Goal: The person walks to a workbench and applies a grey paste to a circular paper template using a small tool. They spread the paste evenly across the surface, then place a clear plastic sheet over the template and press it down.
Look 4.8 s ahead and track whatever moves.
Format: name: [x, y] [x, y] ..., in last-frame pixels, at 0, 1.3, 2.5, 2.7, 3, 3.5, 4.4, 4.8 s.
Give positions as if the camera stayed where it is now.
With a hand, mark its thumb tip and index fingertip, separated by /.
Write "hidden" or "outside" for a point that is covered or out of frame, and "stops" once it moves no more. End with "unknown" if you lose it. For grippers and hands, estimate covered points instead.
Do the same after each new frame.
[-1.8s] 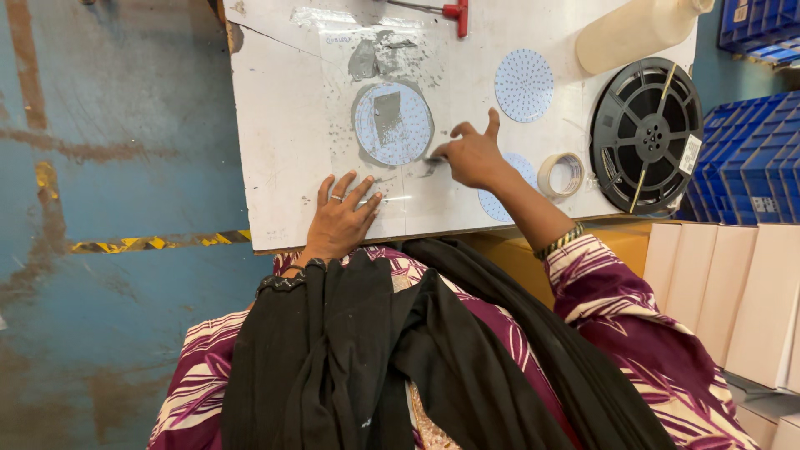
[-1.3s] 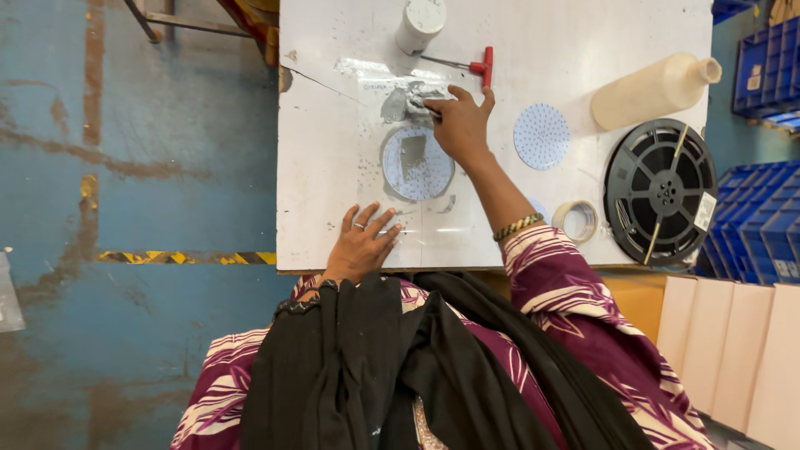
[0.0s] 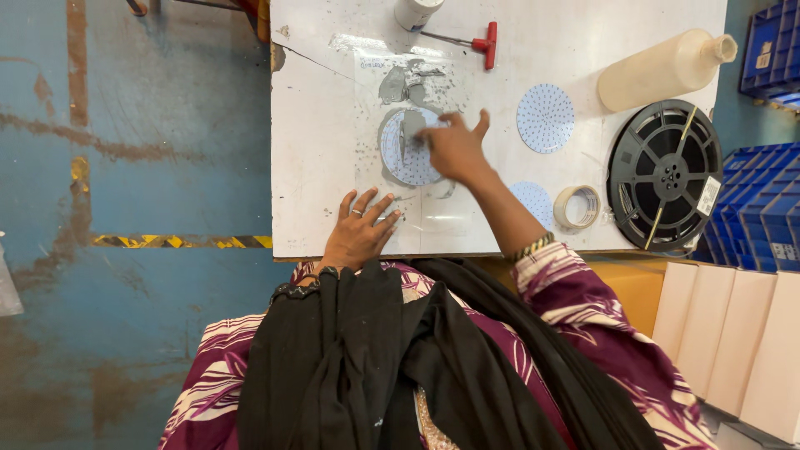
black flat scraper: [416, 139] [390, 151] [417, 119] [444, 133] [444, 163] [415, 190] [421, 190] [427, 119]
right hand: [433, 146]/[418, 144] [402, 153]/[388, 150] [440, 115]/[423, 120] [456, 133]/[440, 132] [458, 170]/[443, 160] [430, 198]/[420, 187] [436, 191]/[421, 184] [442, 121]/[427, 118]

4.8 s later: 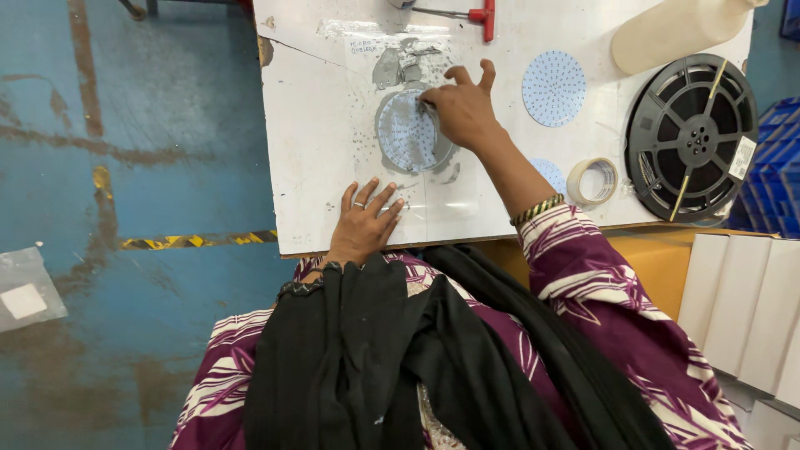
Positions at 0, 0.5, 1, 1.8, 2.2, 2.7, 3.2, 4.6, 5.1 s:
black flat scraper: [425, 103] [434, 167] [420, 88] [406, 164] [419, 117] [432, 89] [441, 106] [441, 173] [440, 132]
right hand: [440, 104]/[424, 102] [450, 169]/[433, 164] [437, 88]/[418, 84] [416, 157]/[401, 164] [433, 118]/[416, 123] [445, 97]/[426, 101] [454, 101]/[434, 111] [446, 162]/[436, 164] [445, 126]/[433, 130]

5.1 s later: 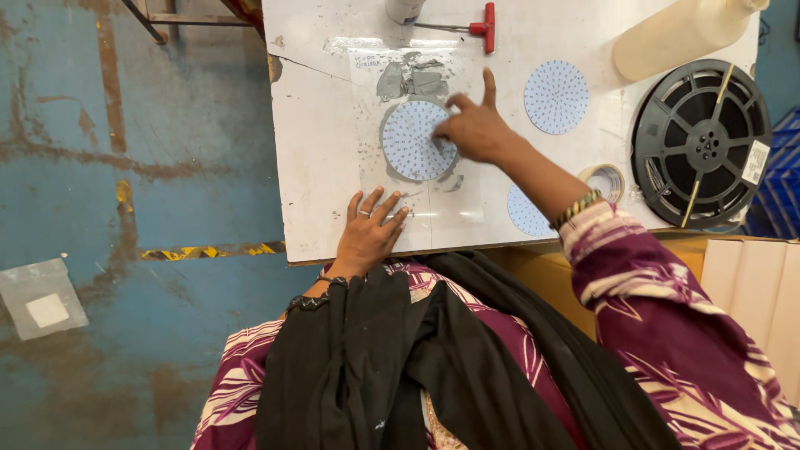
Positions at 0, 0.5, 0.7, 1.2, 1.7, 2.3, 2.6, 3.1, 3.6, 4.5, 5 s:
black flat scraper: [440, 141] [457, 121] [447, 63] [421, 35] [419, 45] stops
clear plastic stencil sheet: [419, 134] [419, 134] [419, 134] [419, 134] [419, 134] [428, 107] [452, 95] [441, 102] [435, 109] [443, 109] [447, 111]
pale blue patterned disc: [419, 140] [419, 140] [419, 140] [419, 140] [419, 140] [419, 140] [419, 140] [424, 145] [419, 152] [352, 202] [352, 202]
pale blue patterned disc: [536, 205] [536, 205] [536, 205] [536, 205] [536, 205] [536, 205] [536, 205] [536, 205] [536, 205] [536, 205] [518, 183]
left hand: [401, 225]/[405, 208] [400, 225]/[404, 209] [400, 225]/[405, 209] [399, 225]/[405, 208] [400, 226]/[405, 210] [411, 162]/[418, 149] [425, 133]/[431, 122] [423, 156]/[429, 145] [424, 157]/[430, 144] [427, 164]/[432, 152] [434, 169]/[439, 158]
right hand: [447, 136]/[436, 140] [469, 127]/[457, 110] [454, 66]/[456, 9] [435, 37]/outside [488, 105]/[522, 68] [484, 153]/[490, 148] [467, 111]/[470, 97] [458, 121]/[468, 96] [444, 123]/[452, 102] [448, 206]/[448, 182] [478, 237]/[499, 213]

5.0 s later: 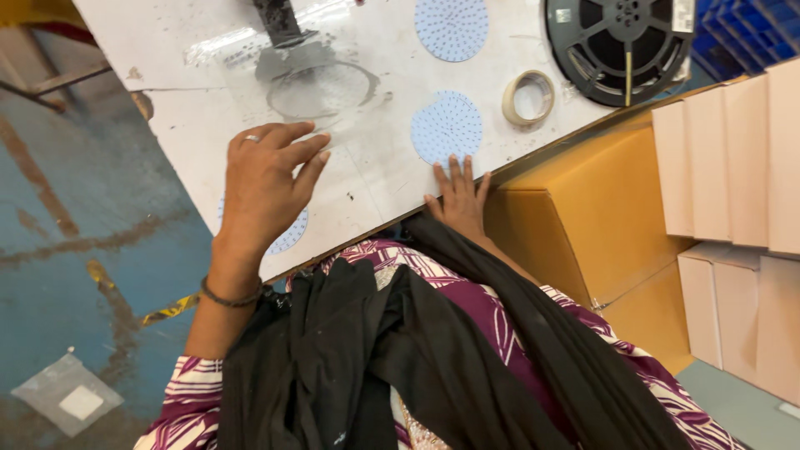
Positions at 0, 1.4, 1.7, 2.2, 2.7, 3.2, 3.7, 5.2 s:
clear plastic stencil sheet: [321, 87] [297, 128] [295, 123] [286, 107] [310, 116] [323, 122] stops
pale blue patterned disc: [266, 215] [218, 209] stops
pale blue patterned disc: [446, 127] [289, 162] [303, 148] [327, 134] [331, 134] [328, 130] [325, 126] [319, 117]
left hand: [323, 155]/[325, 142] [344, 194]/[343, 188] [338, 196]/[339, 179] [304, 167]/[304, 153] [334, 198]/[333, 185] [338, 218]/[339, 197] stops
right hand: [428, 196]/[440, 164] [301, 218]/[275, 201] [332, 203]/[318, 190] [370, 140]/[365, 113] [374, 143]/[373, 114] [369, 159]/[381, 124] [375, 147]/[378, 105] [376, 139]/[377, 101]

